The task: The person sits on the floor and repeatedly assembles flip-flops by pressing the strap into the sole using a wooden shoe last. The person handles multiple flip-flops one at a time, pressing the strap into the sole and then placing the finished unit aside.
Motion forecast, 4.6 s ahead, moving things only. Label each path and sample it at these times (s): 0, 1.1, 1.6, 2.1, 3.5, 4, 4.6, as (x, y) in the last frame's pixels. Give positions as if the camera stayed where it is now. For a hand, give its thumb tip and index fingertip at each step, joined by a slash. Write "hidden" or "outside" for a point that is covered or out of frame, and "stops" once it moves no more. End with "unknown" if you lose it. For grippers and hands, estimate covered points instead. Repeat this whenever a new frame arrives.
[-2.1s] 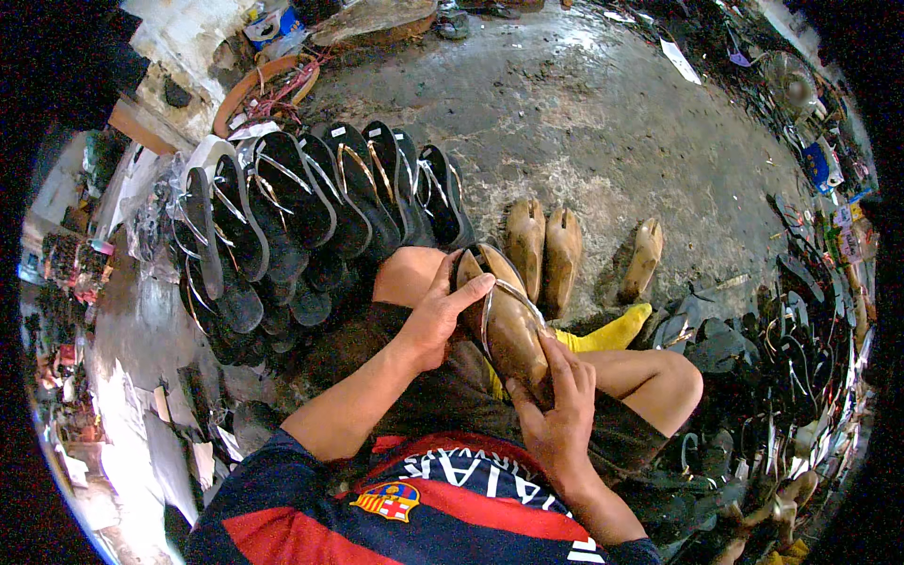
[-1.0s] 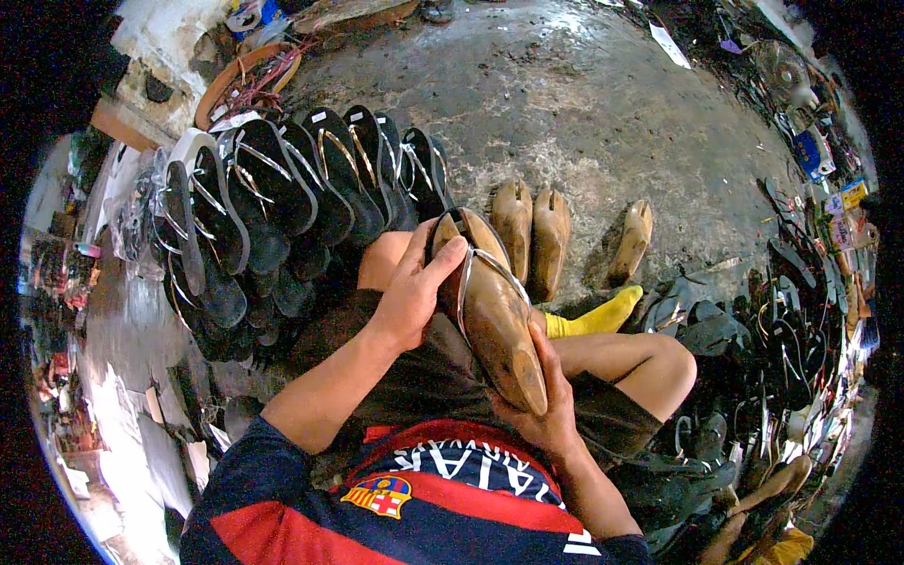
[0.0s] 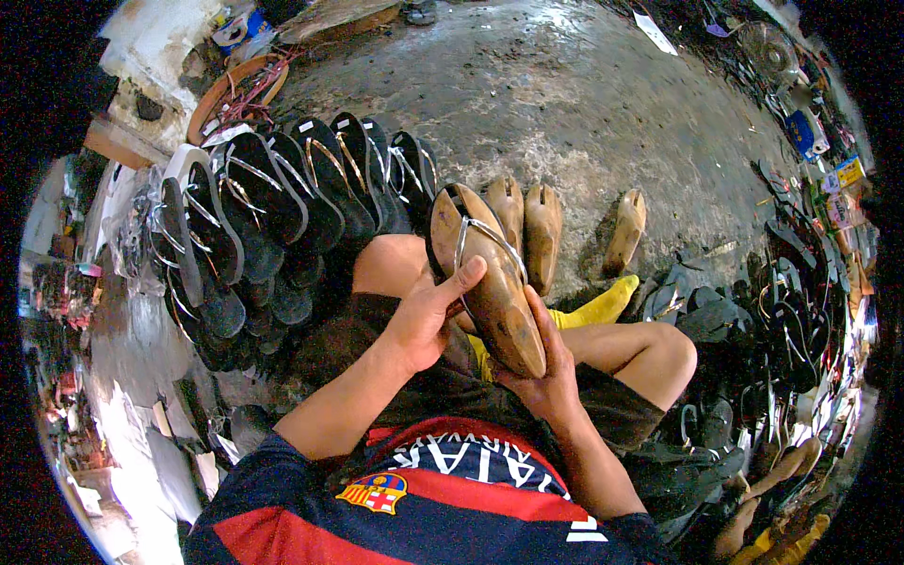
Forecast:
black flip-flop with silver strap: (480, 277) (442, 347) (451, 349) (502, 306) (489, 369) (490, 382) (588, 316)
wooden shoe last: (492, 282) (462, 374) (467, 375) (483, 337) (541, 410) (535, 417) (622, 377)
left hand: (473, 261)/(486, 256) (425, 349)/(454, 341) (430, 359)/(449, 336) (441, 393)/(504, 290) (457, 415)/(464, 407) (453, 427)/(464, 420) (504, 370)/(610, 403)
right hand: (495, 371)/(532, 288) (494, 410)/(482, 400) (492, 442)/(471, 428) (466, 410)/(448, 378) (556, 307)/(544, 295) (567, 319)/(553, 309) (701, 212)/(671, 160)

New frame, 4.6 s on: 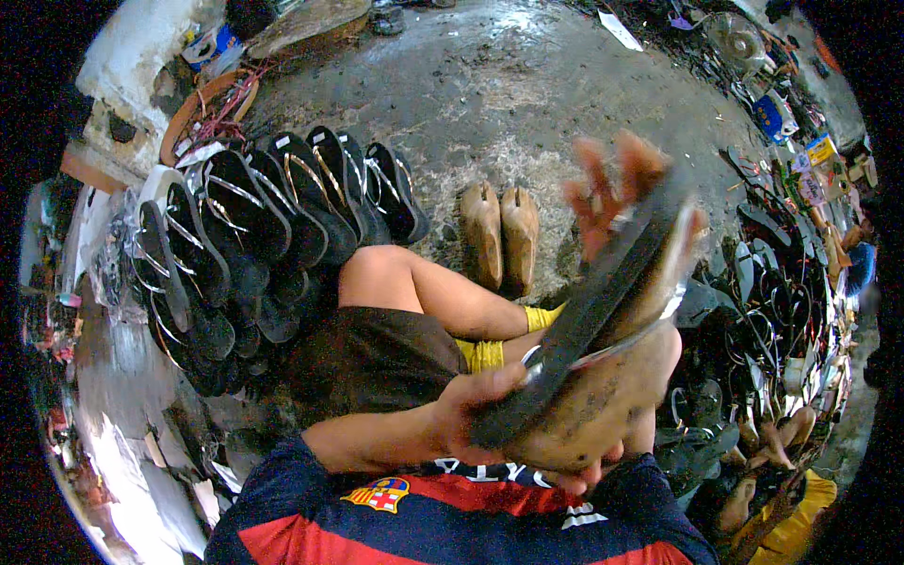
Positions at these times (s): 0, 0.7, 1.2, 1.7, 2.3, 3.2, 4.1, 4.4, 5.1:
black flip-flop with silver strap: (586, 311) (433, 249) (418, 243) (472, 320) (183, 223) (217, 212) stops
wooden shoe last: (614, 367) (453, 253) (547, 234) (557, 222) stops
black flip-flop with gold strap: hidden hidden hidden hidden hidden (649, 292) (525, 295) (504, 343) (519, 353)
left hand: (511, 370)/(611, 391) (460, 297)/(428, 258) (424, 289)/(413, 245) (438, 372)/(437, 350) (190, 246)/(162, 239) (373, 231)/(341, 183) (516, 274)/(506, 252) (502, 316)/(503, 310) (513, 350)/(502, 323)
right hand: (681, 205)/(649, 158) (473, 299)/(500, 259) (569, 232)/(582, 210) (499, 285)/(517, 312) (624, 216)/(611, 215) (662, 305)/(673, 283) (589, 255)/(589, 237) (505, 322)/(508, 301) (524, 349)/(533, 315)

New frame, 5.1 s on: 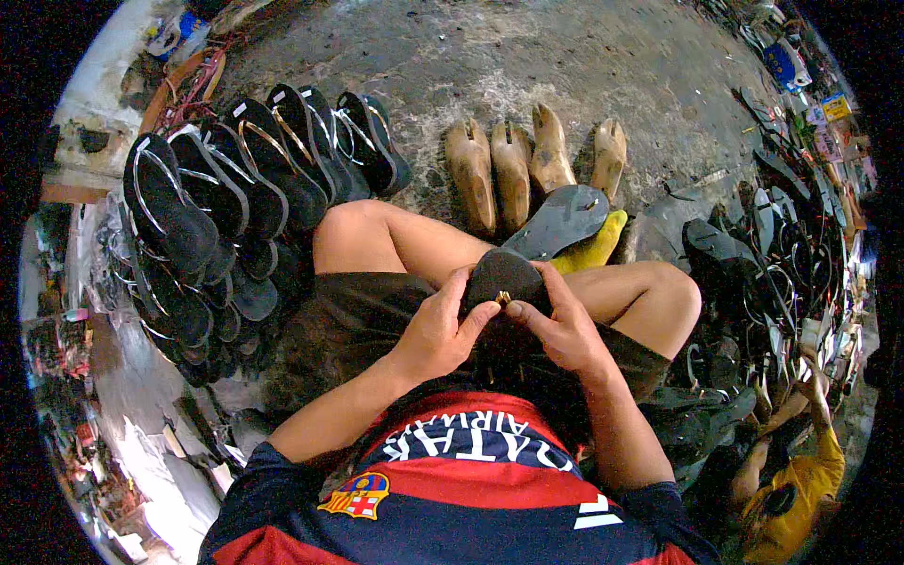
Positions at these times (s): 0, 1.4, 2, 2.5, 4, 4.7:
wooden shoe last: (549, 151) (549, 151) (551, 148) (474, 282) (450, 268) (448, 257)
black flip-flop with gold strap: (504, 311) (413, 307) (402, 304) (350, 227) (434, 249) (432, 243)
black flip-flop with gold strap: (557, 223) (724, 203) (664, 239) stops
left hand: (496, 308)/(483, 277) (345, 266)/(380, 233) (371, 266)/(345, 218) (321, 199)/(291, 173) (391, 204)/(395, 186) (385, 189)/(395, 189)
right hand: (509, 306)/(520, 265) (707, 224)/(722, 196) (539, 196)/(563, 157) (537, 356)/(526, 300) (478, 360)/(499, 271) (467, 352)/(491, 267)

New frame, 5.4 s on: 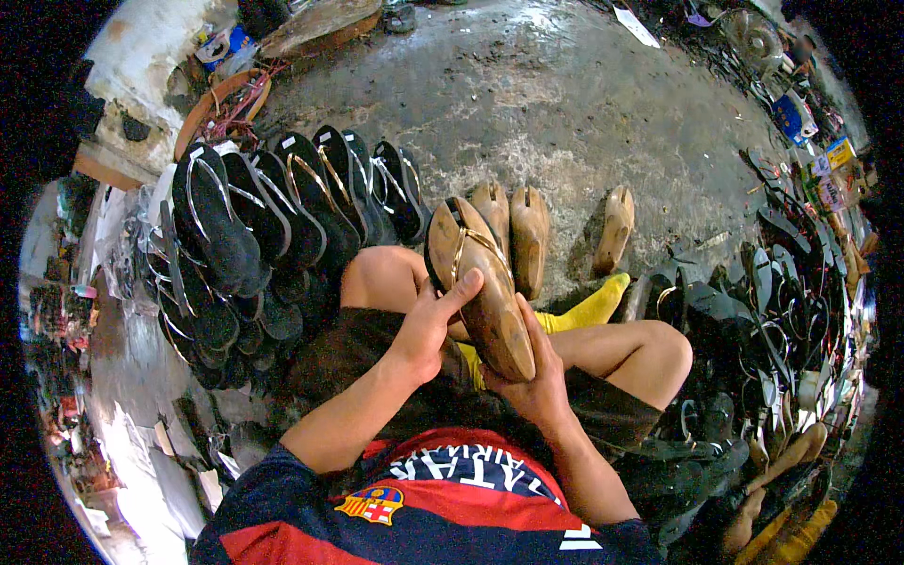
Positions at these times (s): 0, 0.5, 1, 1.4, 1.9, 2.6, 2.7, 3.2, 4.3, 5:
wooden shoe last: (483, 290) (462, 298) (435, 373) (455, 368) (473, 341) (497, 391) (499, 392) (507, 407) (480, 222) (559, 237)
black flip-flop with gold strap: (470, 282) (451, 290) (430, 345) (454, 341) (499, 313) (478, 366) (477, 366) (482, 386) (514, 248) (430, 235)
left hand: (472, 277)/(474, 265) (442, 274)/(465, 274) (399, 351)/(422, 331) (421, 366)/(437, 324) (418, 374)/(478, 296) (442, 385)/(466, 388) (445, 400)/(466, 403) (437, 440)/(444, 425) (490, 325)/(488, 277) (432, 283)/(432, 254)
right hand: (486, 372)/(524, 297) (498, 366)/(523, 293) (483, 425)/(474, 411) (485, 430)/(460, 423) (461, 389)/(455, 365) (538, 299)/(524, 285) (541, 300)/(527, 285) (558, 319)/(544, 305) (547, 285)/(526, 258) (570, 244)/(596, 228)

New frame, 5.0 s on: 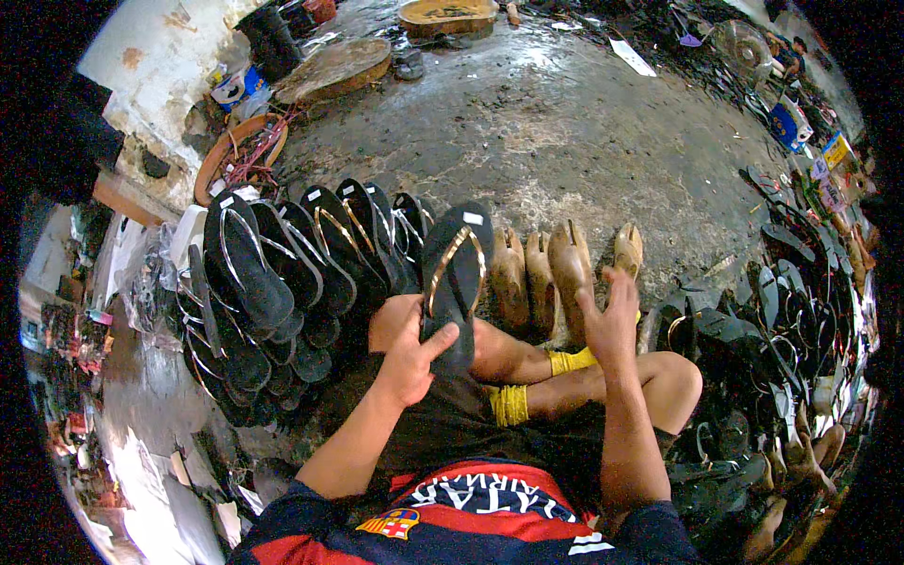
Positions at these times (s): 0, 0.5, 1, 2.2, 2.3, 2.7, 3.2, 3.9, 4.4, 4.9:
black flip-flop with gold strap: (455, 287) (495, 355) (191, 325) (188, 316) stops
black flip-flop with gold strap: (677, 329) hidden hidden (494, 360) (487, 378) (508, 392) (517, 396) (475, 336) (474, 390) (445, 342)
wooden shoe last: (627, 253) (627, 253) (627, 253) (627, 253) (627, 253) (627, 253) (627, 253) (627, 253) (628, 257) (542, 362)
left hand: (457, 330)/(455, 302) (453, 397)/(446, 374) (204, 341)/(202, 335) (491, 333)/(497, 310) (482, 345)/(492, 327) (513, 381)/(511, 365) (522, 386)/(508, 369) (487, 333)/(462, 296) (425, 335)/(444, 319) (404, 312)/(384, 279)
right hand: (582, 287)/(605, 270) (536, 331)/(542, 332) (682, 279)/(673, 272) (543, 344)/(543, 327) (528, 352)/(523, 345) (534, 370)/(530, 364) (536, 383)/(539, 377) (480, 359)/(498, 333) (613, 268)/(637, 271) (571, 403)/(578, 380)

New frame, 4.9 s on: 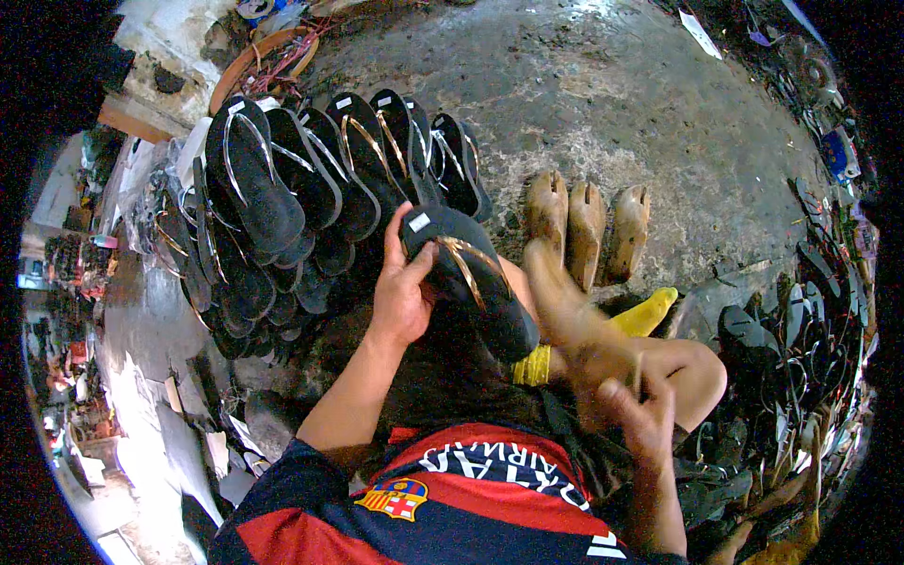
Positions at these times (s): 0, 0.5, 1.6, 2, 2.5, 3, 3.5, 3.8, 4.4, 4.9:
black flip-flop with gold strap: (469, 282) (520, 280) (518, 288) (532, 277) (543, 273) (500, 325) (495, 347) (495, 344) (481, 373) (573, 376)
wooden shoe last: (579, 328) (550, 331) (532, 316) (537, 301) (544, 289) (486, 346) (484, 370) (484, 364) (474, 393) (536, 396)
left hand: (433, 246)/(414, 204) (492, 240)/(478, 196) (510, 241)/(486, 201) (523, 260)/(520, 226) (541, 290)/(541, 266) (463, 339)/(492, 317) (462, 369)/(484, 331) (463, 369)/(485, 325) (449, 387)/(470, 352) (450, 558)/(615, 393)
right hand: (603, 381)/(612, 355) (562, 391)/(589, 352) (521, 397)/(575, 321) (525, 381)/(580, 320) (532, 386)/(578, 312) (535, 379)/(517, 368) (533, 430)/(524, 407) (549, 405)/(521, 398) (524, 440)/(520, 437) (467, 394)/(450, 373)

